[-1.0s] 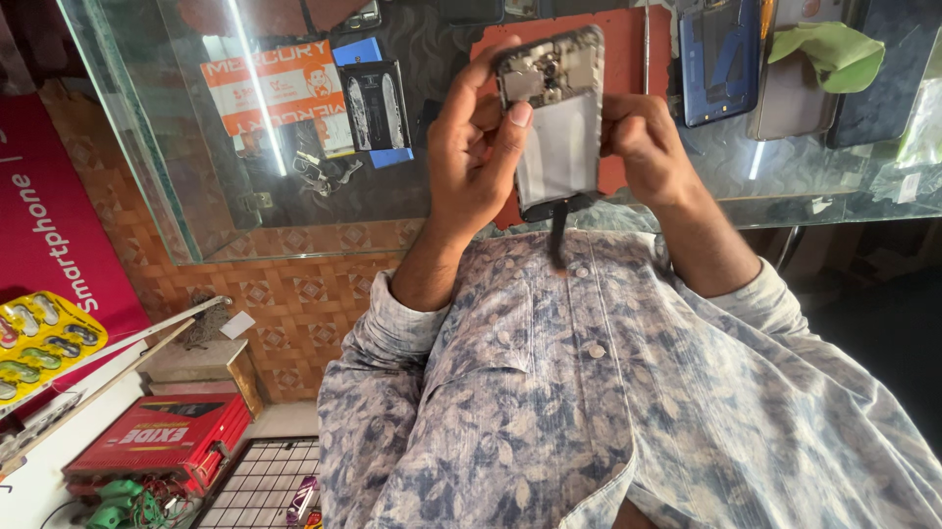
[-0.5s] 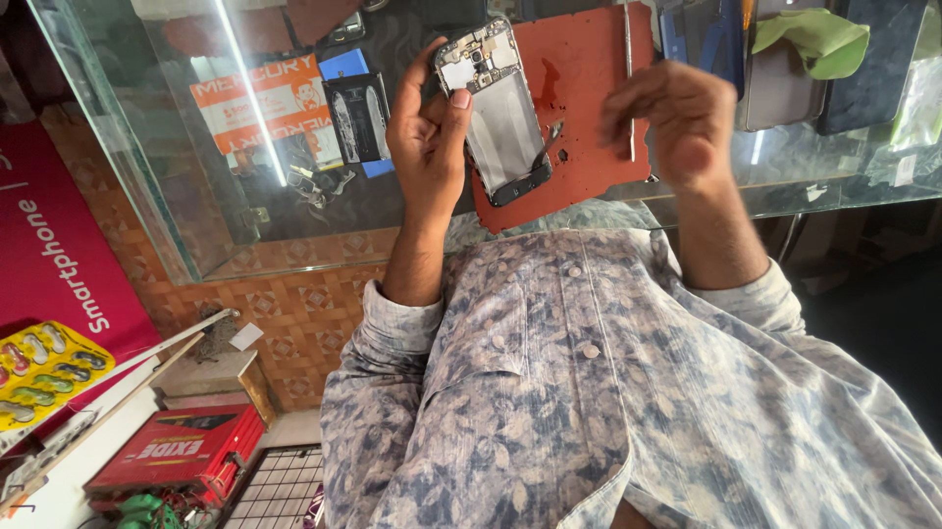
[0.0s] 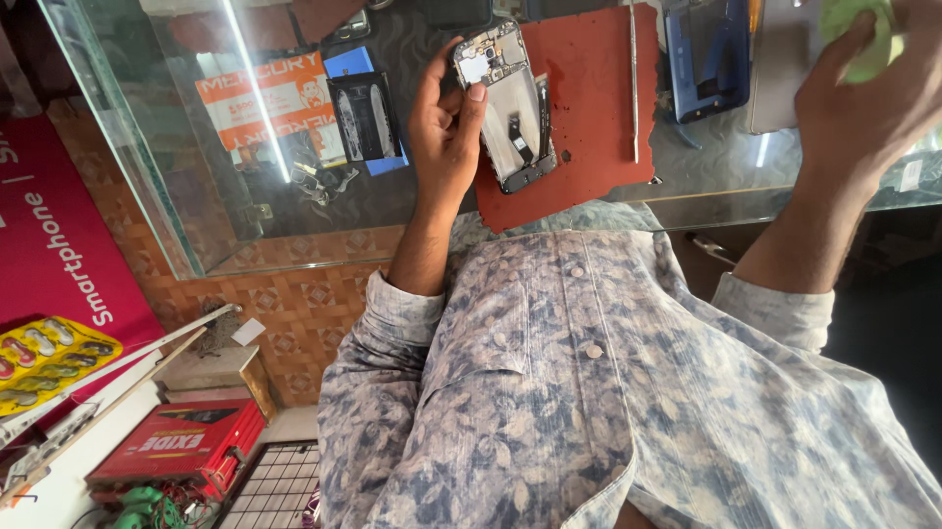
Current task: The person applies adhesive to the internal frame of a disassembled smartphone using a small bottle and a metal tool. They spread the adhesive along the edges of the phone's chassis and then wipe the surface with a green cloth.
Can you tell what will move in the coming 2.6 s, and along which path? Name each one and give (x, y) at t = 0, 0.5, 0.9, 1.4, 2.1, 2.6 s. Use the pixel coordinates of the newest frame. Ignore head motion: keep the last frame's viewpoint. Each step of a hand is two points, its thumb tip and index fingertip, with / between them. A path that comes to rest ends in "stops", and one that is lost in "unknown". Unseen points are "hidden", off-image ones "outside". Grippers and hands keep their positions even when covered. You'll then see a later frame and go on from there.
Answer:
green cloth: (857, 37) (537, 119) (633, 63) (607, 87) (693, 65) (791, 22)
left hand: (479, 90)/(460, 45) (481, 87)/(462, 37) (484, 85)/(463, 42) (385, 102)/(331, 85) (352, 88)/(345, 82) (331, 136)/(337, 114)
right hand: (856, 45)/(869, 15) (563, 123)/(542, 110) (656, 63)/(636, 40) (622, 90)/(608, 72) (716, 74)/(710, 54) (743, 107)/(736, 98)

